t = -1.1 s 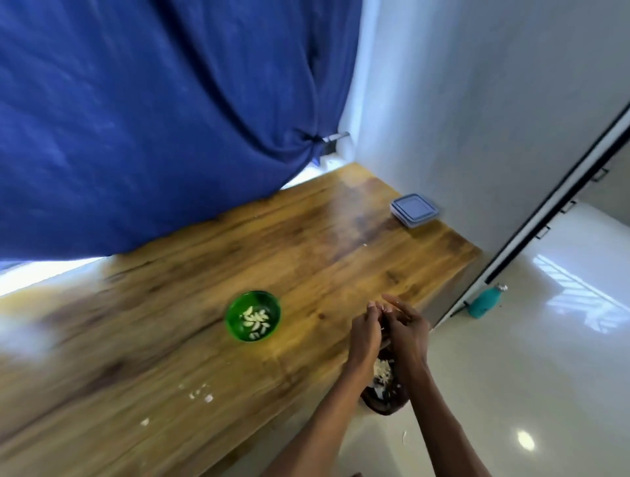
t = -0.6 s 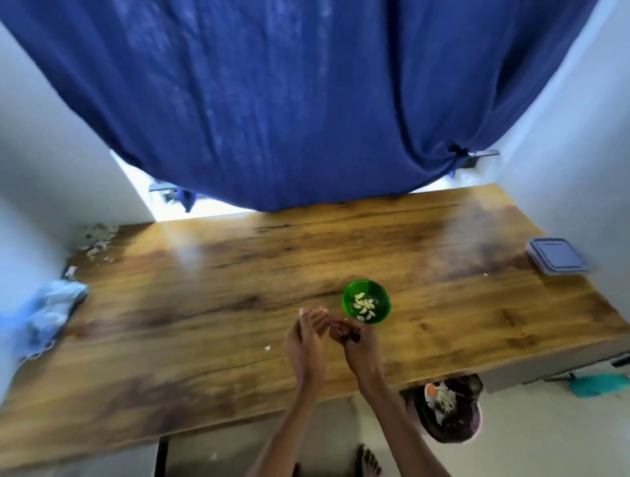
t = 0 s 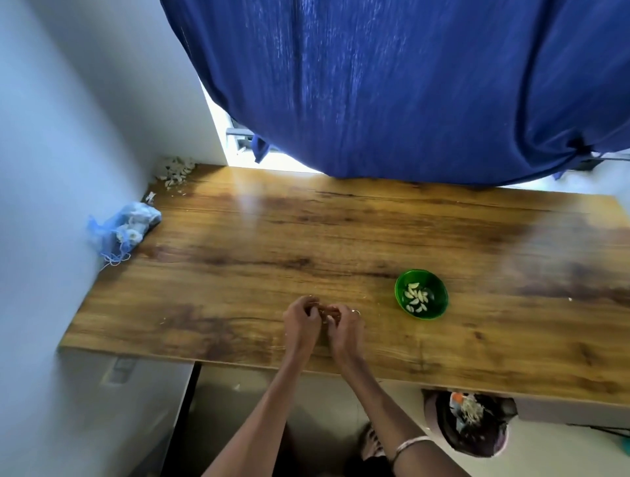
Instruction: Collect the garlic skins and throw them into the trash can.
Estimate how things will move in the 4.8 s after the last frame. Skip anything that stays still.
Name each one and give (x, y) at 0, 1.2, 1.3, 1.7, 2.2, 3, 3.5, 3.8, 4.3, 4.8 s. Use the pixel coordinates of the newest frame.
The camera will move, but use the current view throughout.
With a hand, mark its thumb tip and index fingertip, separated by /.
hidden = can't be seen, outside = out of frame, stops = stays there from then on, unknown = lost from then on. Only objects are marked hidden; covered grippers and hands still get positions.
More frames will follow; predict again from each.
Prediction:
bits of white garlic skin: hidden (297, 312) (299, 313) (318, 314) (376, 327) (528, 446) (469, 417) (469, 420) (471, 417) hidden
left hand: (312, 309)/(319, 301) (294, 316)/(298, 306) (297, 316)/(301, 307) (317, 317)/(318, 304) (382, 332)/(387, 329) (543, 451)/(556, 459) (471, 415)/(469, 415) (478, 409)/(467, 411) (477, 405)/(475, 419) (484, 409)/(480, 419)
right hand: (330, 318)/(328, 308) (347, 326)/(338, 318) (352, 330)/(345, 319) (367, 333)/(363, 325) (405, 336)/(408, 331) (544, 458)/(550, 458) (486, 428)/(486, 426) (484, 427)/(482, 428) (474, 425)/(475, 421) (471, 424)/(482, 416)

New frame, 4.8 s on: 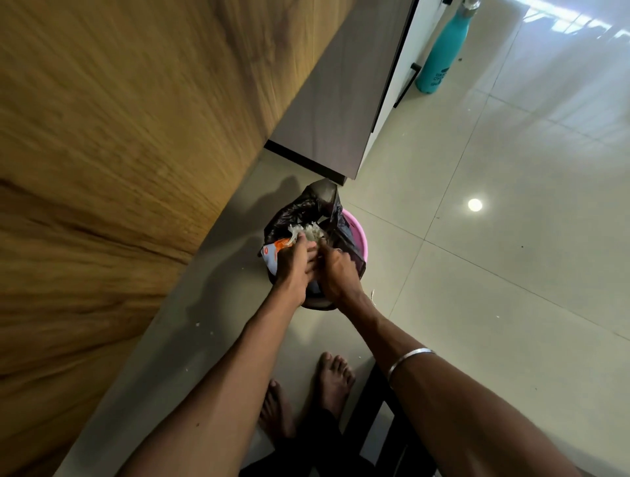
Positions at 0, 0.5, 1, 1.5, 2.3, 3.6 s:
left hand: (302, 236)/(317, 246) (307, 257)/(314, 252) (322, 234)/(339, 228) unknown
right hand: (314, 268)/(314, 241) (322, 256)/(323, 234) (346, 236)/(322, 214) unknown

